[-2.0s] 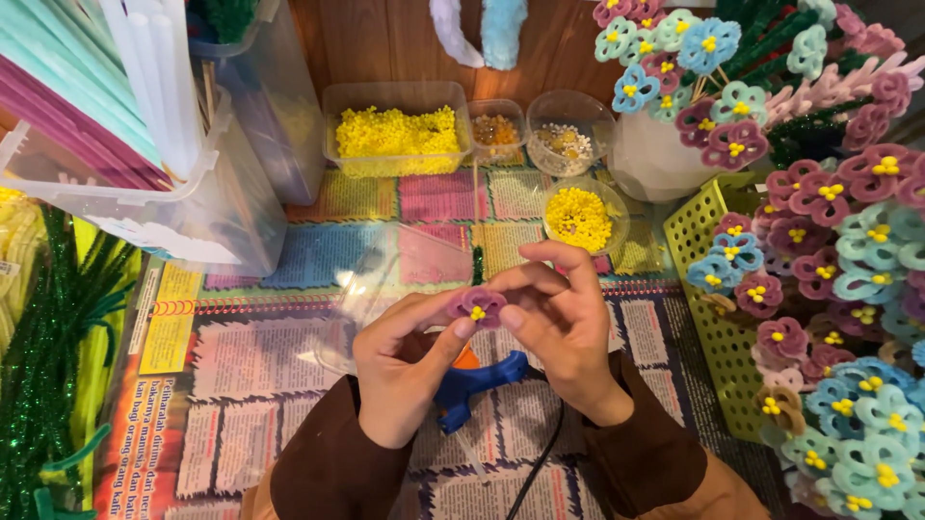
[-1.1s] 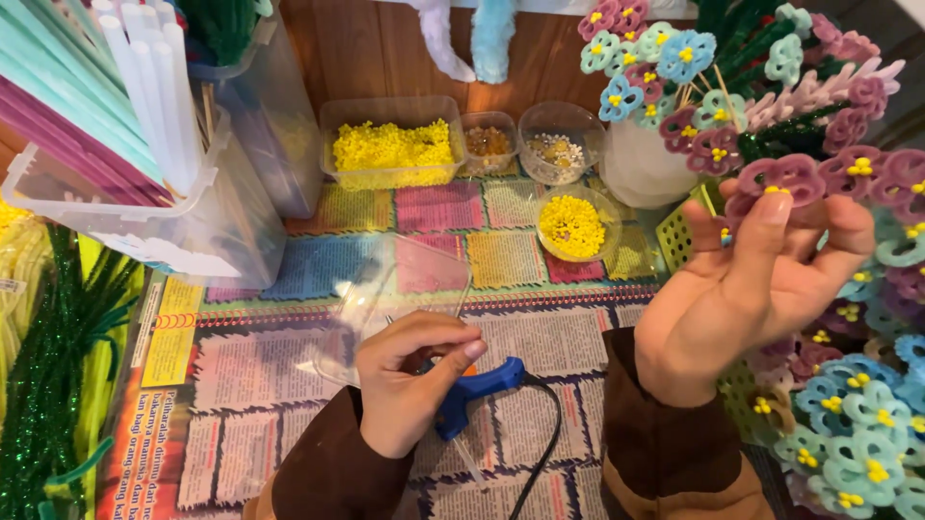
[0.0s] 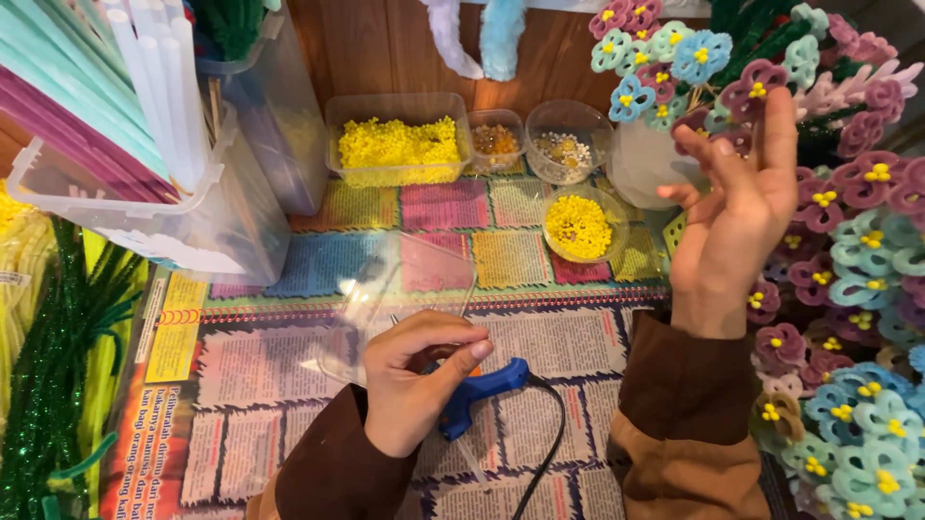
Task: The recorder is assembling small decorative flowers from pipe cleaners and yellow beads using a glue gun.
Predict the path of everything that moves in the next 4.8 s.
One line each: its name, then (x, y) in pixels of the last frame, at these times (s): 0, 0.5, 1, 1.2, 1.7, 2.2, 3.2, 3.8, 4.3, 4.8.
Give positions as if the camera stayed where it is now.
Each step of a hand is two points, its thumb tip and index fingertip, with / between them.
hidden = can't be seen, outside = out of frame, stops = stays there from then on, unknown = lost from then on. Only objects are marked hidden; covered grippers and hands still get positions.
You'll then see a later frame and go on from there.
purple pipe-cleaner flower with yellow beads: (756, 90) (731, 78) stops
blue glue gun: (474, 390) (474, 390) (474, 390) (474, 390) (406, 400) (365, 429) (354, 463) (350, 474) (325, 460) (264, 394)
clear plastic lid: (397, 303) (397, 303) (397, 303) (397, 303) (362, 326) (288, 379) (279, 400) (272, 419) (255, 409) (215, 384)
left hand: (482, 350)/(480, 334) (484, 351)/(482, 336) (412, 307)/(423, 281) (377, 310)/(396, 282) (506, 453)/(524, 435) (521, 464)/(537, 446) (564, 519)/(574, 504) outside/(580, 507) (563, 511)/(576, 493) (541, 476)/(555, 461)
right hand: (726, 146)/(780, 88) (695, 151)/(753, 94) (588, 198)/(589, 182) (488, 388)/(457, 326) (452, 402)/(427, 373) (423, 425)/(370, 396) (410, 463)/(357, 437) (406, 475)/(350, 452) (375, 461)/(326, 432) (302, 411)/(268, 366)

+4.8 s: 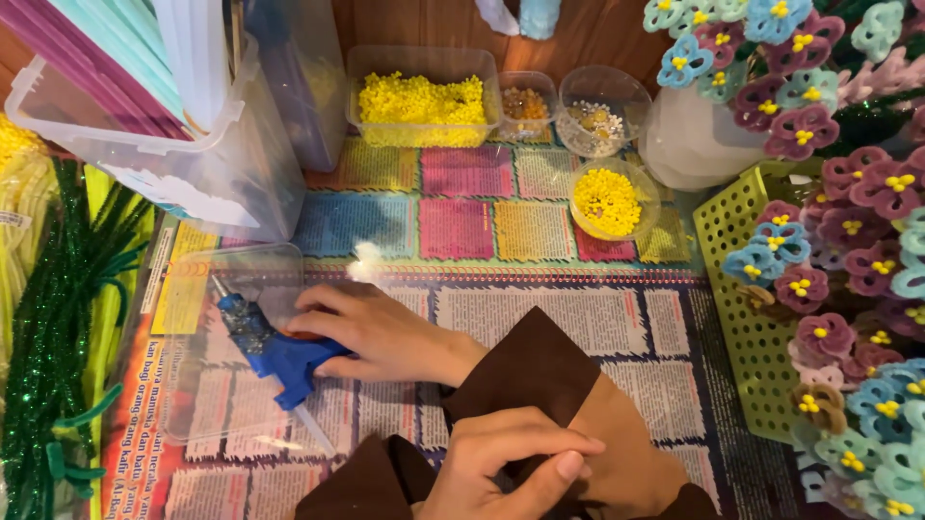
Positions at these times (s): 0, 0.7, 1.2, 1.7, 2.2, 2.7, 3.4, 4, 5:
blue glue gun: (286, 357) (296, 333) (296, 333) (296, 333) (296, 333) (296, 333) (296, 333) (296, 333) (256, 351)
mint pipe-cleaner flower on a stick: (879, 29) (879, 29) (879, 29) (879, 29) (877, 7) outside (497, 282) (493, 303) (491, 324)
left hand: (576, 459)/(590, 445) (609, 422)/(618, 410) (514, 344)/(527, 327) (519, 349)/(531, 335) (516, 354)/(528, 340) (516, 354)/(527, 341) (468, 326)/(470, 289) (484, 320)/(482, 297) (478, 344)/(475, 320)
right hand: (321, 377)/(289, 329) (365, 260)/(373, 218) (821, 78)/(904, 44) outside/(894, 33) (906, 95)/outside outside (548, 315)/(524, 286) (531, 327)/(533, 311) (292, 382)/(269, 323)

